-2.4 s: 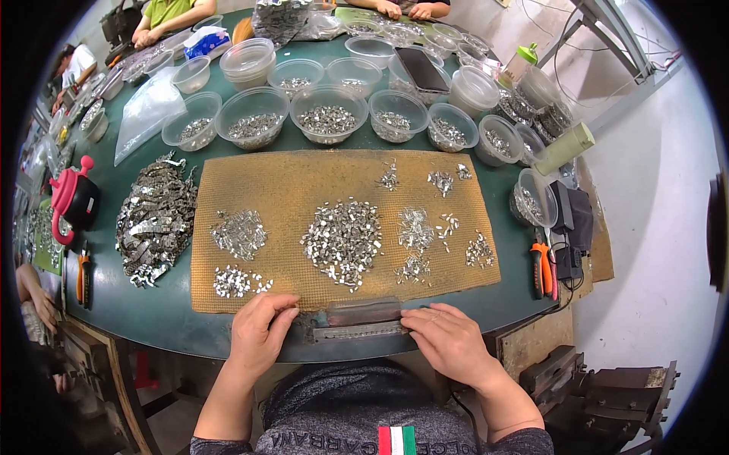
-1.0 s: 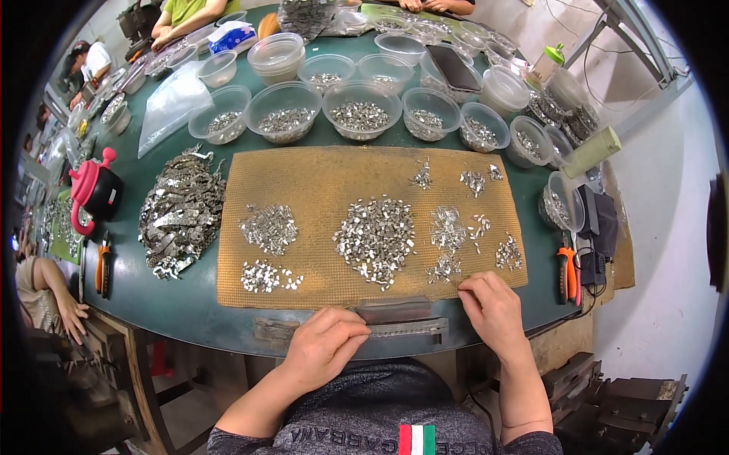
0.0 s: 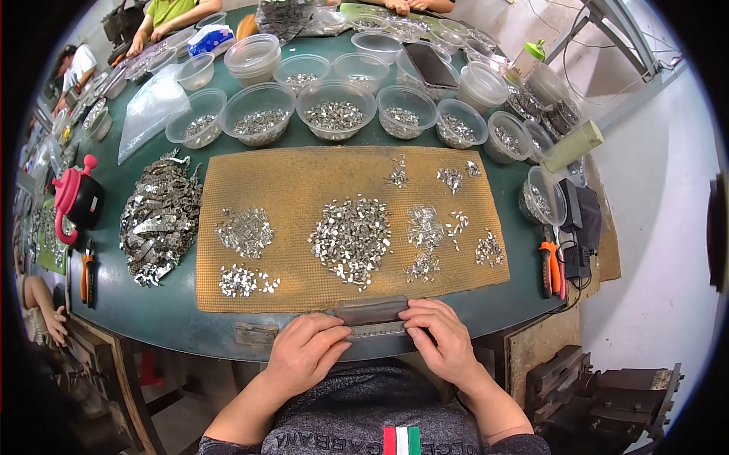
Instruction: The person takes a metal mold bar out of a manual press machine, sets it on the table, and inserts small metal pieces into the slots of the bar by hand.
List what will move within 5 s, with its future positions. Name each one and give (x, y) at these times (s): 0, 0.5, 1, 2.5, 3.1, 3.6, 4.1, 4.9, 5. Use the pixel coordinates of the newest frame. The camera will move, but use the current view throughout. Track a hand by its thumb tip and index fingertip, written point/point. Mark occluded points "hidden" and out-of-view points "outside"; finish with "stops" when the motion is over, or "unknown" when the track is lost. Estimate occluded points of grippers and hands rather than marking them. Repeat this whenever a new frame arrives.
left hand: (345, 343)/(345, 331) (345, 342)/(346, 330) (346, 343)/(345, 331) (270, 249)/(268, 246) (293, 281)/(292, 274) (300, 298)/(302, 289) (302, 307)/(299, 298) stops
right hand: (407, 329)/(407, 323) (405, 326)/(407, 321) (425, 321)/(421, 310) (417, 321)/(418, 315) (404, 330)/(405, 324) (407, 336)/(402, 326) (444, 261)/(443, 252) (443, 299)/(441, 292) (433, 311)/(432, 303)

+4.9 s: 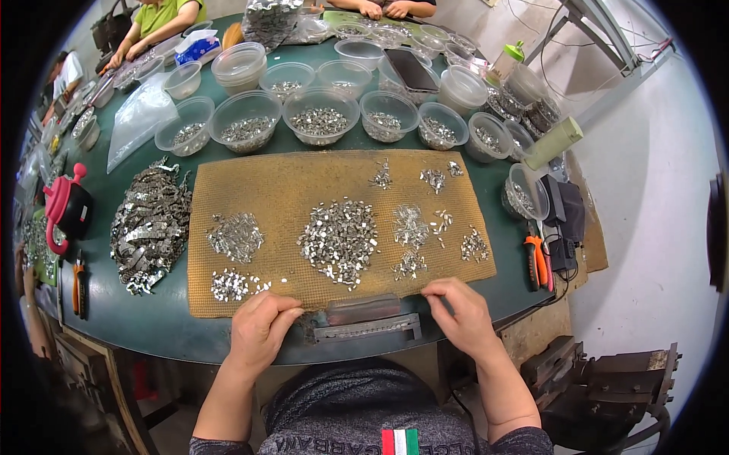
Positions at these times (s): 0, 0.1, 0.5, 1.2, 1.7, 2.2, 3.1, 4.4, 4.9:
left hand: (298, 311)/(293, 304) (296, 309)/(291, 303) (291, 310)/(288, 300) (307, 324)/(306, 316) (330, 333)/(329, 326) (346, 335)/(345, 330) (345, 338)/(347, 330) (348, 342)/(348, 333) (338, 344)/(338, 332)
right hand: (433, 295)/(431, 288) (424, 308)/(423, 300) (396, 329)/(394, 321) (388, 329)/(388, 322) (391, 336)/(387, 323) (392, 334)/(387, 320) (393, 328)/(389, 320) (384, 322)/(376, 311) (299, 276)/(297, 266)

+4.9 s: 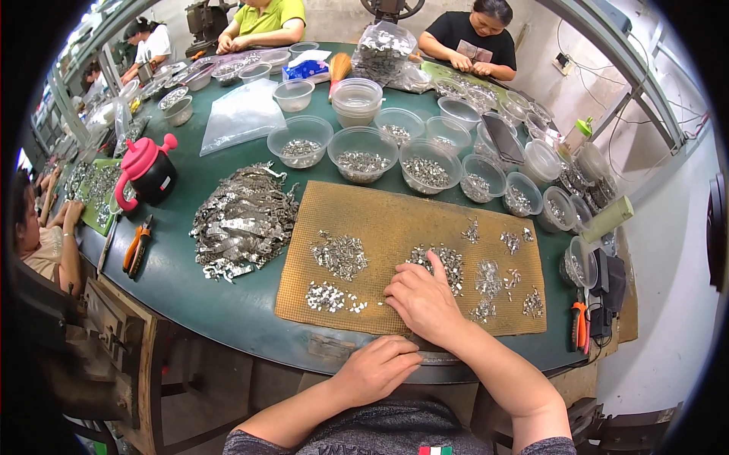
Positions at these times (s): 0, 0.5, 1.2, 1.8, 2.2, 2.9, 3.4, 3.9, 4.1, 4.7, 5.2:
left hand: (413, 365)/(418, 354) (372, 308)/(377, 296) (379, 324)/(376, 318) (393, 339)/(400, 330) (427, 359)/(440, 343) (380, 300)/(390, 283) (360, 270)/(364, 262) (378, 288)/(379, 283) (372, 293)/(371, 286) (407, 333)/(411, 325) (409, 374)/(411, 357)
right hand: (390, 301)/(390, 293) (429, 316)/(433, 312) (454, 360)/(457, 354) (456, 368)/(454, 356) (450, 363)/(450, 350) (464, 356)/(465, 352) (461, 359)/(463, 352) (453, 364)/(456, 355) (449, 364)/(450, 353) (459, 360)/(455, 351) (417, 381)/(418, 375)

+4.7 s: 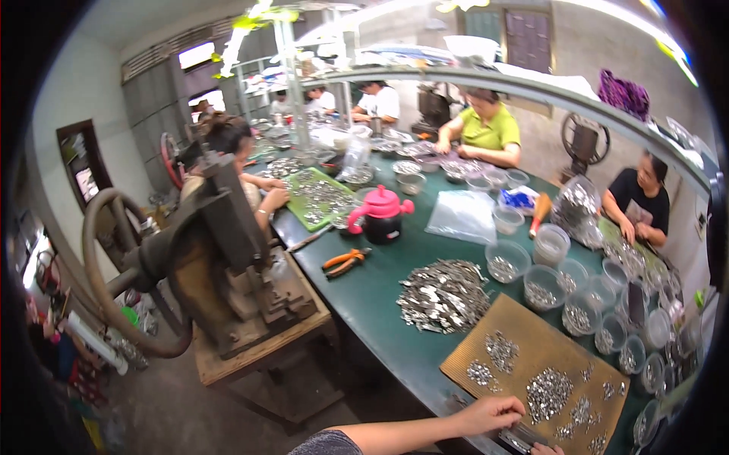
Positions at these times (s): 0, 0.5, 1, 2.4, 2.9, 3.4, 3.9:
left hand: (517, 418)/(520, 415) (500, 445)/(508, 436) (504, 440)/(513, 430) (507, 440)/(511, 433) (495, 431)/(495, 424) (495, 423)/(500, 415) (500, 423)/(505, 416)
right hand: outside/(534, 448) (504, 451)/(508, 445) (508, 443)/(512, 437) (526, 435)/(527, 429) (529, 446)/(533, 442) stops

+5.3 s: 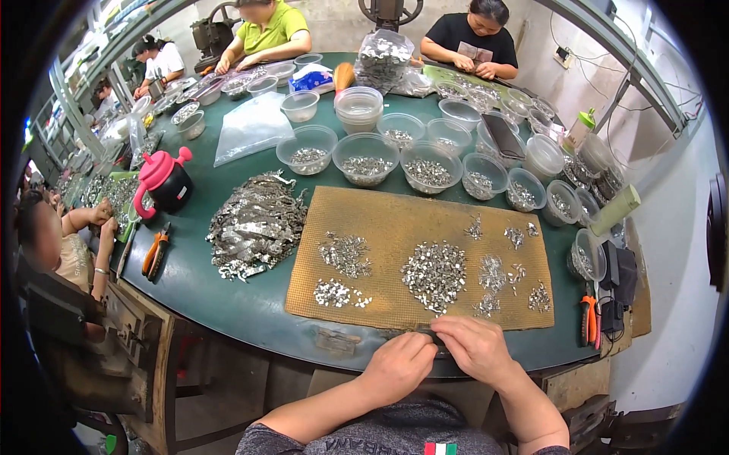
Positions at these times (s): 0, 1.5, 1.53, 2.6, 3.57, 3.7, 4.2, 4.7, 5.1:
left hand: (429, 356)/(432, 349) (364, 266)/(365, 260) (364, 265)/(365, 260) (375, 274)/(376, 267) (347, 269)/(347, 262) (348, 271)/(348, 264) (351, 279)/(351, 262) (379, 315)/(379, 309) (427, 351)/(430, 344)
right hand: (438, 334)/(434, 325) (459, 341)/(461, 334) (458, 343)/(459, 337) (446, 359)/(446, 350) (373, 275)/(377, 268) (376, 276)/(381, 269) (444, 341)/(445, 336) (444, 357)/(446, 349) (448, 363)/(445, 346)

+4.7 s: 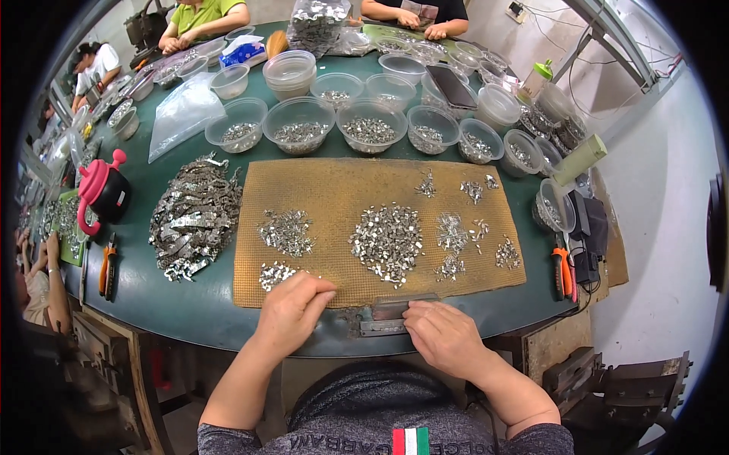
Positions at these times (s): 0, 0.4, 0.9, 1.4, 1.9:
slotted metal mold bar: (396, 328) (403, 327) (408, 326) stops
left hand: (330, 296)/(329, 289) (390, 328)/(392, 321) (397, 331)/(398, 326) (395, 332)/(396, 327) (388, 338)/(398, 321)
right hand: (411, 331)/(410, 323) (415, 337)/(409, 320) (429, 333)/(428, 311) (443, 335)/(447, 311) (441, 342)/(447, 310)

